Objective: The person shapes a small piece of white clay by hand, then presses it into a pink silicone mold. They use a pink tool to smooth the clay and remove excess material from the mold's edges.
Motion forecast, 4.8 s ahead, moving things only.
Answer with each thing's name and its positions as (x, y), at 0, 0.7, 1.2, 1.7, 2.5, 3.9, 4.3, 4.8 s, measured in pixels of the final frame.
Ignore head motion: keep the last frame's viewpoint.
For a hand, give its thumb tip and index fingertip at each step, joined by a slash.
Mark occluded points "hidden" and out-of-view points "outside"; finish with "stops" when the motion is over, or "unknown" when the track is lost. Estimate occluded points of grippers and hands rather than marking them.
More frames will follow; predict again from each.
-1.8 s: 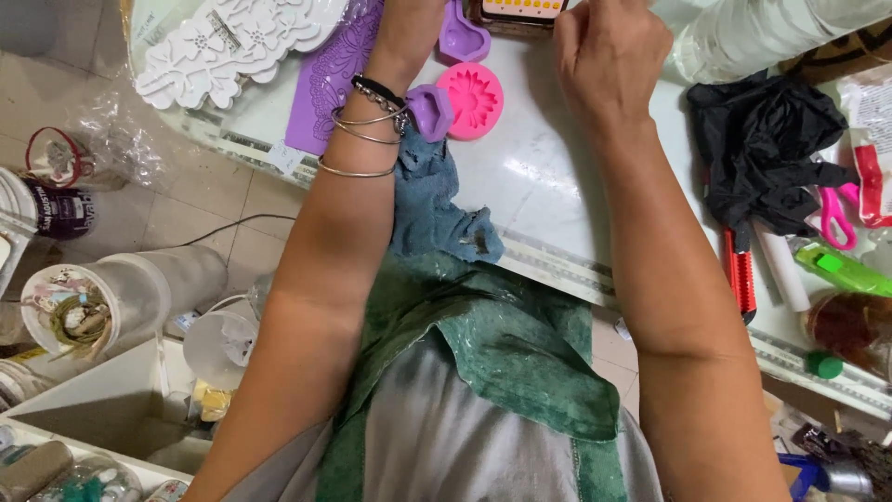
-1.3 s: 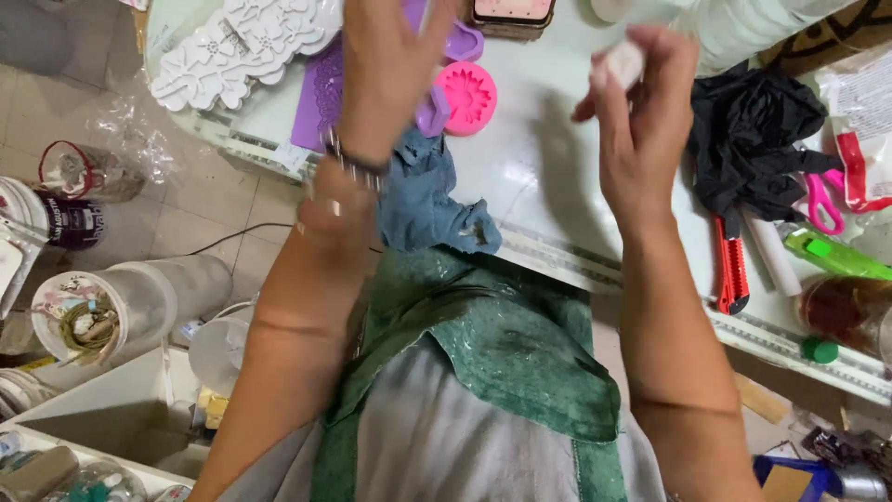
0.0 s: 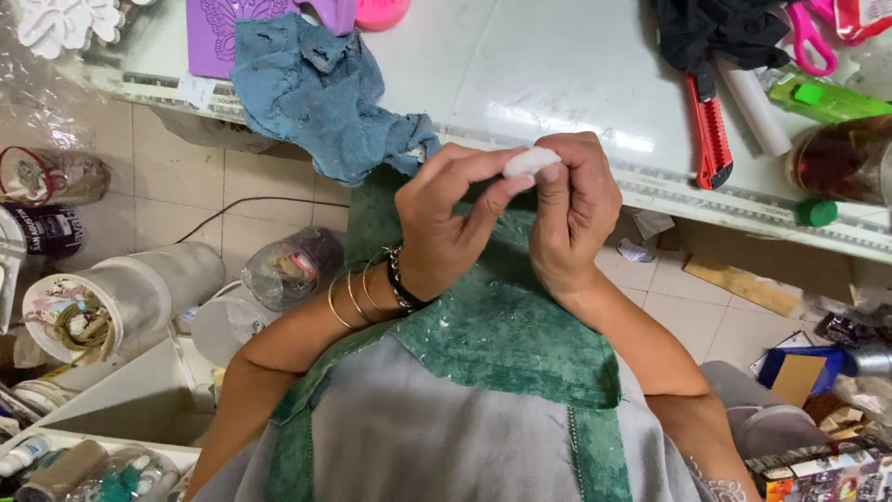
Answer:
white clay piece: (531, 162) (503, 184) (543, 175) (575, 203) (530, 193) (538, 198) (523, 182) (526, 196)
round pink silicone flower mold: (379, 8) (379, 8) (416, 29) (458, 53) (520, 118) stops
left hand: (516, 177)/(514, 149) (491, 200)/(490, 128) unknown
right hand: (548, 162)/(527, 153) (513, 180)/(514, 165) (562, 166)/(537, 139) (595, 187)/(578, 163) (539, 191)/(557, 191) (556, 198)/(567, 187) (624, 171)/(610, 168) (657, 160)/(663, 137)

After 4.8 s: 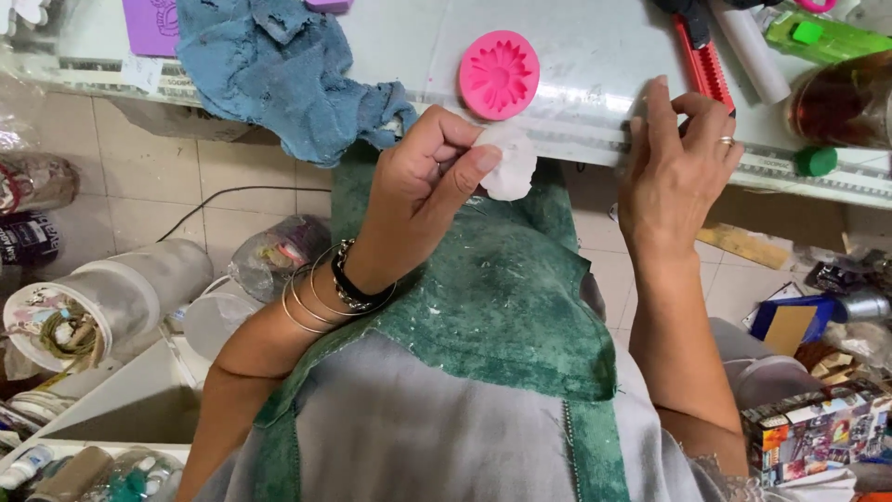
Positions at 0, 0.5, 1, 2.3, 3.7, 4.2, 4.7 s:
white clay piece: (507, 162) (522, 187) (514, 187) (531, 165) (520, 167) (520, 174) (499, 169)
left hand: (489, 158)/(479, 162) (511, 175)/(513, 138) (512, 177)/(509, 169) (503, 187)/(519, 144) (504, 207)/(514, 132) (517, 209)/(516, 146) (486, 169)/(494, 153)
right hand: (647, 113)/(653, 88) (562, 170)/(543, 146) (522, 186)/(522, 171) (530, 173)/(523, 170) (514, 191)/(524, 143) (541, 172)/(538, 140) (506, 188)/(522, 143)

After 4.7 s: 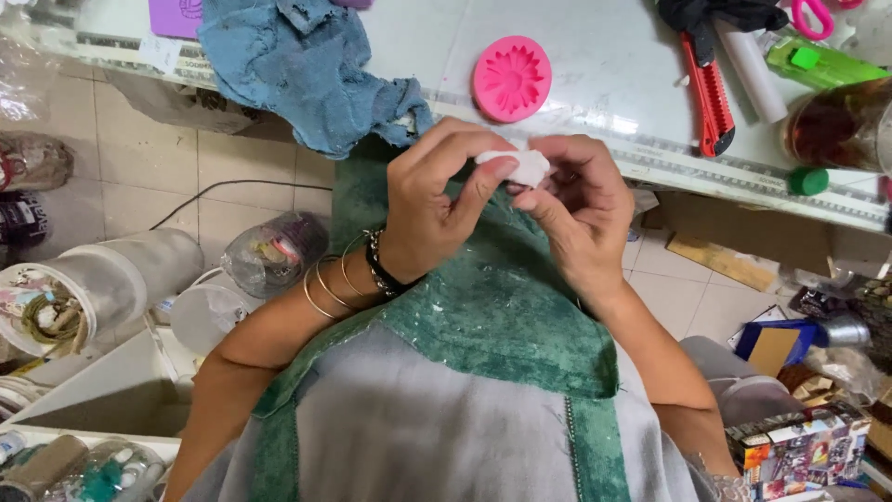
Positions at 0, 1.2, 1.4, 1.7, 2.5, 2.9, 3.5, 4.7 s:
white clay piece: (519, 166) (524, 165) (520, 167) (546, 156) (529, 156) (534, 145) (518, 157) (569, 124)
left hand: (507, 164)/(516, 150) (518, 169)/(519, 142) (517, 164)/(518, 143) (512, 167)/(514, 126) (509, 159)/(515, 145) (514, 165)/(512, 108) (515, 167)/(511, 151) (511, 142)/(510, 104)
right hand: (523, 185)/(540, 143) (545, 176)/(539, 162) (532, 186)/(535, 163) (559, 172)/(556, 156) (544, 176)/(559, 147) (545, 163)/(559, 142) (523, 168)/(539, 140) (573, 127)/(584, 116)

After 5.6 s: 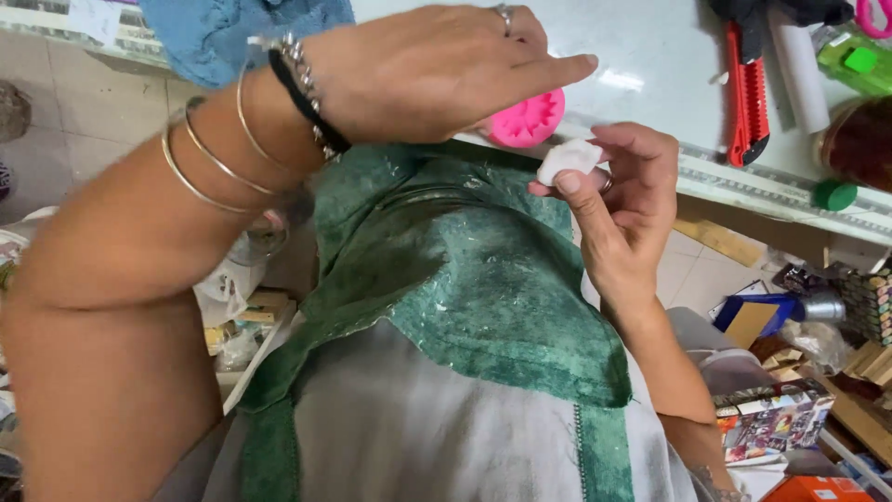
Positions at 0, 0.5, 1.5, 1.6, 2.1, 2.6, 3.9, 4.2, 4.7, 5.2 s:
white clay piece: (569, 162) (550, 163) (543, 194) (543, 196) (517, 197) (546, 59) (507, 93) (519, 151) (522, 219) (528, 216)
round pink silicone flower mold: (525, 114) (525, 114) (525, 114) (525, 114) (525, 114) (500, 34) (502, 80) (525, 139) (526, 198) (541, 197)
left hand: (504, 79)/(583, 58) (504, 112)/(530, 79) (536, 184)/(546, 167) (537, 187)/(549, 169) (523, 201)/(528, 190) (472, 91)/(468, 39) (511, 99)/(490, 23) (521, 173)/(507, 107) (503, 218)/(512, 159) (530, 240)/(519, 123)
right hand: (567, 173)/(598, 137) (545, 176)/(582, 143) (535, 219)/(574, 179) (536, 221)/(570, 185) (529, 213)/(536, 200) (551, 69)/(572, 60) (514, 89)/(537, 38) (541, 152)/(540, 135) (534, 210)/(554, 192) (561, 210)/(564, 193)

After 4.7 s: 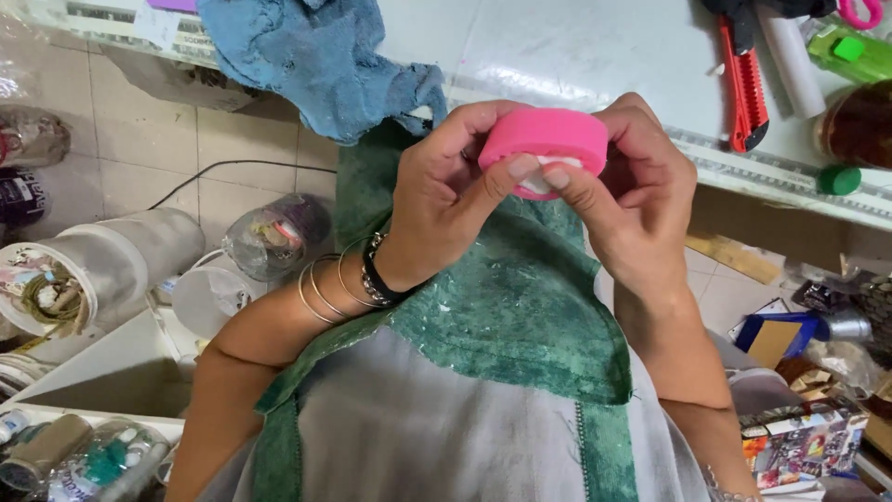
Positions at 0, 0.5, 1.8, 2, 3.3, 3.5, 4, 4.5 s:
white clay piece: (541, 172) (546, 164) (539, 159) (545, 154) (554, 137) (546, 144) (539, 138) (514, 156)
round pink silicone flower mold: (544, 149) (557, 145) (529, 142) (531, 144) (558, 132) (544, 136) (546, 126) (528, 144)
left hand: (524, 161)/(530, 116) (549, 181)/(537, 76) (519, 148)/(521, 96) (524, 147)/(524, 100) (530, 167)/(531, 114) (518, 149)/(519, 116) (531, 163)/(524, 120) (535, 161)/(524, 111)
right hand: (551, 163)/(568, 150) (577, 155)/(578, 146) (526, 176)/(540, 128) (529, 169)/(538, 142) (556, 156)/(573, 166) (546, 163)/(552, 151) (574, 150)/(577, 116) (559, 163)/(557, 132)

